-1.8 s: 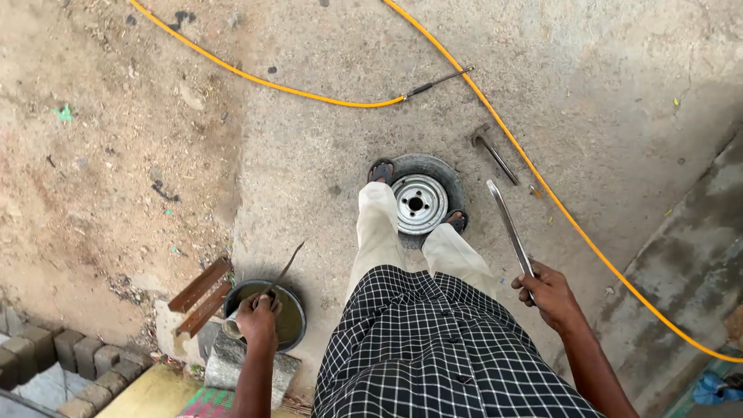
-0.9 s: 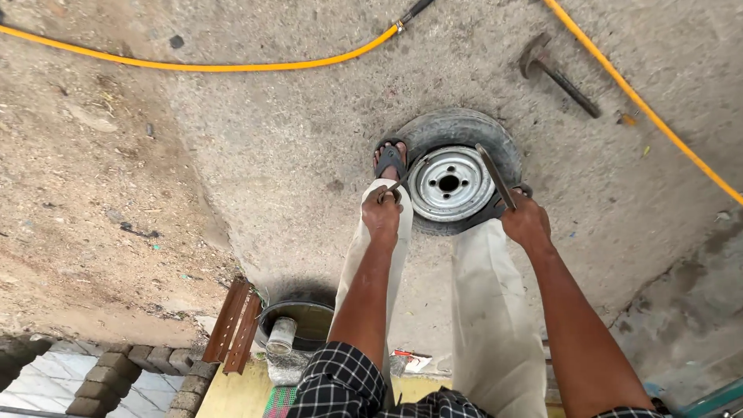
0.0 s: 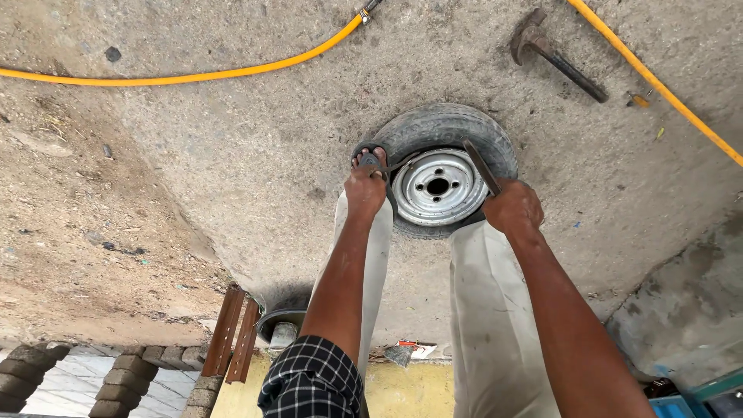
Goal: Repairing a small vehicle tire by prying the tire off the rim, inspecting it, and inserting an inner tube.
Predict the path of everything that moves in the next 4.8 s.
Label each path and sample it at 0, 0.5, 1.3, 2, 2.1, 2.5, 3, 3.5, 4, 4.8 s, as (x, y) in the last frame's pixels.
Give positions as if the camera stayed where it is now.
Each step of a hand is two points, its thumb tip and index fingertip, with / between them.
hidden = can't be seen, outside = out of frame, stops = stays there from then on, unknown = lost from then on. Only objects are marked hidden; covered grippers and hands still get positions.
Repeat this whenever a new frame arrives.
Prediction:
shiny steel tire lever: (484, 172) (482, 168) (478, 173) (473, 159) (468, 162) (467, 170) (461, 169) (428, 131) (428, 132) (420, 159)
left hand: (376, 170)/(376, 168) (394, 184)/(394, 183) (386, 175)/(382, 173) (408, 183)/(398, 179) (408, 173)/(402, 177) (398, 167)/(386, 161) (409, 200)/(404, 206) (410, 201)/(406, 206) (406, 202)/(401, 202) (401, 200)/(398, 203)
right hand: (491, 199)/(491, 184) (488, 199)/(493, 182) (488, 197)/(487, 179) (483, 190)/(491, 169) (481, 193)/(485, 175) (479, 202)/(486, 178) (492, 193)/(484, 173) (446, 134)/(452, 128) (447, 134)/(461, 132) (431, 178)/(446, 193)

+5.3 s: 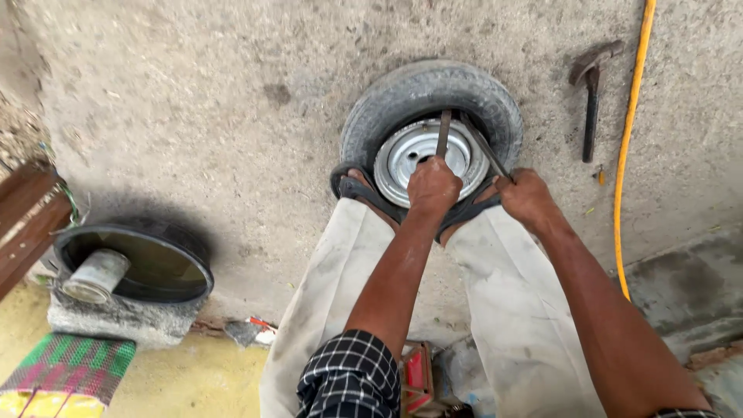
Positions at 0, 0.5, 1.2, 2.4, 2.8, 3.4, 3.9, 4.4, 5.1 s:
dark flat tire lever: (442, 142) (452, 149) (435, 169) (413, 150) (412, 153) (405, 171) stops
shiny steel tire lever: (489, 151) (517, 165) (471, 188) (525, 172) (529, 172) (518, 147) (478, 193) (540, 190) (515, 153)
small tire on silver rim: (430, 156) (430, 156) (430, 160) (411, 165) stops
left hand: (450, 178)/(440, 171) (447, 191)/(431, 176) (428, 204)/(415, 189) (407, 187)/(390, 179) (395, 172)/(393, 174) (385, 250)/(378, 238) (339, 249)/(351, 241) (380, 248)/(381, 238) (524, 137)/(521, 145)
right hand: (499, 178)/(502, 195) (523, 188)/(532, 200) (465, 237)/(472, 241) (555, 212)/(560, 187) (561, 207)/(565, 180) (549, 185)/(555, 167) (496, 247)/(500, 219) (584, 229)/(567, 205) (568, 148)/(588, 148)

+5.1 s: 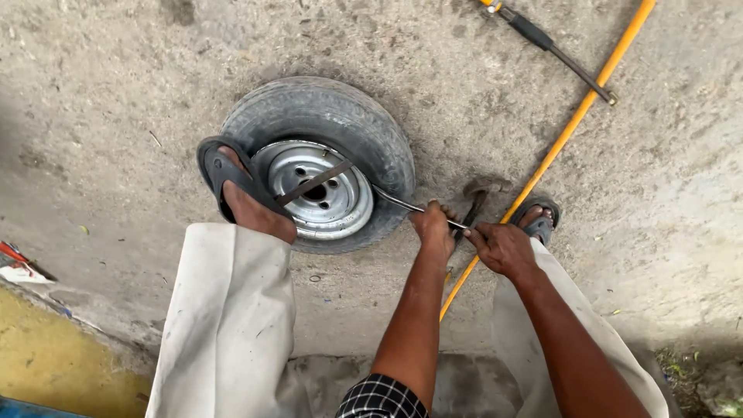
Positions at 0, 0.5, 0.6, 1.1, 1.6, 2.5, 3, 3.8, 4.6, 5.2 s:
shiny steel tire lever: (423, 210) (409, 211) (406, 212) (393, 228) (387, 208) (422, 209) (421, 217) (406, 250) (333, 204) (331, 166)
left hand: (435, 200)/(428, 203) (425, 208)/(422, 213) (421, 204)/(425, 211) (412, 219)/(404, 227) (399, 213)/(386, 220) (426, 196)/(412, 198) (428, 207)/(414, 211) (419, 230)/(414, 237) (371, 204)/(370, 206) (359, 172)/(358, 172)
right hand: (465, 232)/(477, 238) (447, 243)/(457, 249) (440, 243)/(446, 248) (391, 267)/(384, 282) (344, 256)/(344, 257) (464, 229)/(472, 235) (452, 246)/(461, 265) (400, 290)/(397, 304) (300, 186)/(288, 205) (303, 134)/(282, 150)

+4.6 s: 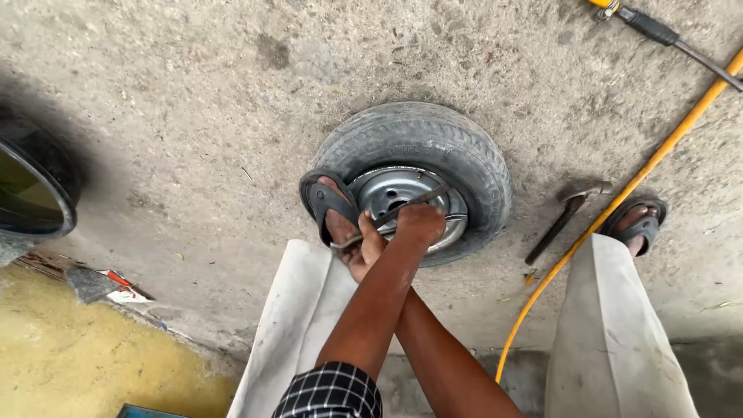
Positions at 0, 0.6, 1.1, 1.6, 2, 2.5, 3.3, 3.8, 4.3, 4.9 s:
shiny steel tire lever: (397, 225) (395, 190) (409, 231) (477, 259) (475, 255) (466, 259) (432, 270) (442, 286) (473, 283) (469, 288)
left hand: (435, 222)/(433, 224) (423, 191)/(421, 191) (433, 230)/(430, 227) (486, 252)/(468, 251) (478, 244)/(461, 245) (467, 254)/(461, 242) (462, 253)/(444, 260) (444, 289)/(423, 271) outside/(408, 385) outside/(416, 397)
right hand: (365, 210)/(354, 228) (370, 162)/(349, 179) (375, 241)/(366, 254) (506, 292)/(508, 295) (513, 273)/(516, 287) (489, 291)/(490, 319) (401, 293)/(394, 290) (437, 337)/(441, 321) (481, 327)/(485, 301) (474, 332)/(481, 313)

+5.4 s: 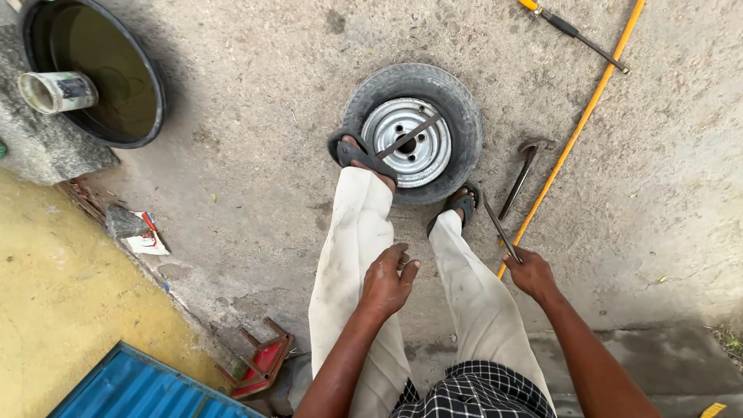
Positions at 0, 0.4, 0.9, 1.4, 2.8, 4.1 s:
shiny steel tire lever: (500, 229) (509, 234) (499, 212) (477, 182) (463, 192) (445, 175)
small tire on silver rim: (407, 139) (407, 139) (407, 139) (407, 139) (407, 139) (455, 140)
left hand: (417, 264)/(406, 246) (408, 268)/(398, 253) (449, 208)/(437, 209) (496, 176)/(474, 178) (461, 197)/(451, 199) (465, 186)/(452, 180)
right hand: (506, 257)/(511, 248) (516, 265)/(518, 263) (511, 238)/(516, 245) (494, 209)/(492, 217) (490, 212)/(483, 225) (430, 168)/(419, 166)

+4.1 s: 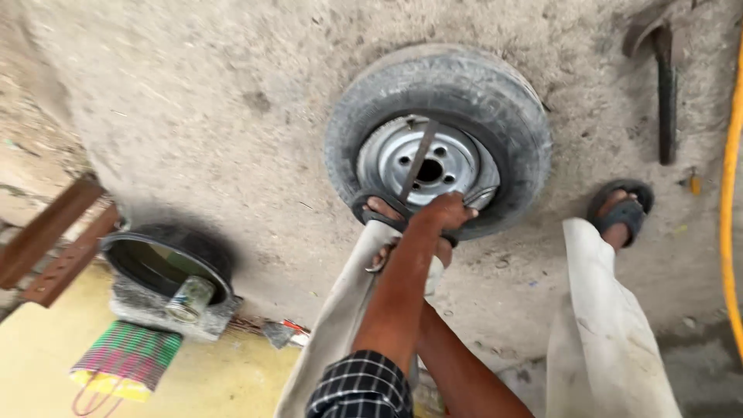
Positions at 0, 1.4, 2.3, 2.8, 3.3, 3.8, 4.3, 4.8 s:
dark flat tire lever: (418, 161) (418, 161) (418, 161) (418, 161) (418, 161) (418, 161) (411, 158) (333, 127)
shiny steel tire lever: (432, 223) (469, 253) (406, 215) (403, 166) (384, 258) (448, 300) (472, 267) (471, 264)
small tire on silver rim: (433, 157) (409, 158) stops
left hand: (475, 215)/(459, 206) (474, 238)/(460, 239) (402, 218)/(394, 220) (346, 305)/(349, 290) (331, 285)/(336, 272) (344, 307)/(346, 295) (404, 199)/(388, 186) (291, 124)/(277, 125)
right hand: (392, 243)/(380, 242) (489, 280)/(490, 302) (378, 222)/(357, 217) (395, 134)/(374, 131) (356, 264)/(347, 251) (455, 340)/(455, 331) (468, 305)/(461, 312) (458, 299)/(453, 313)

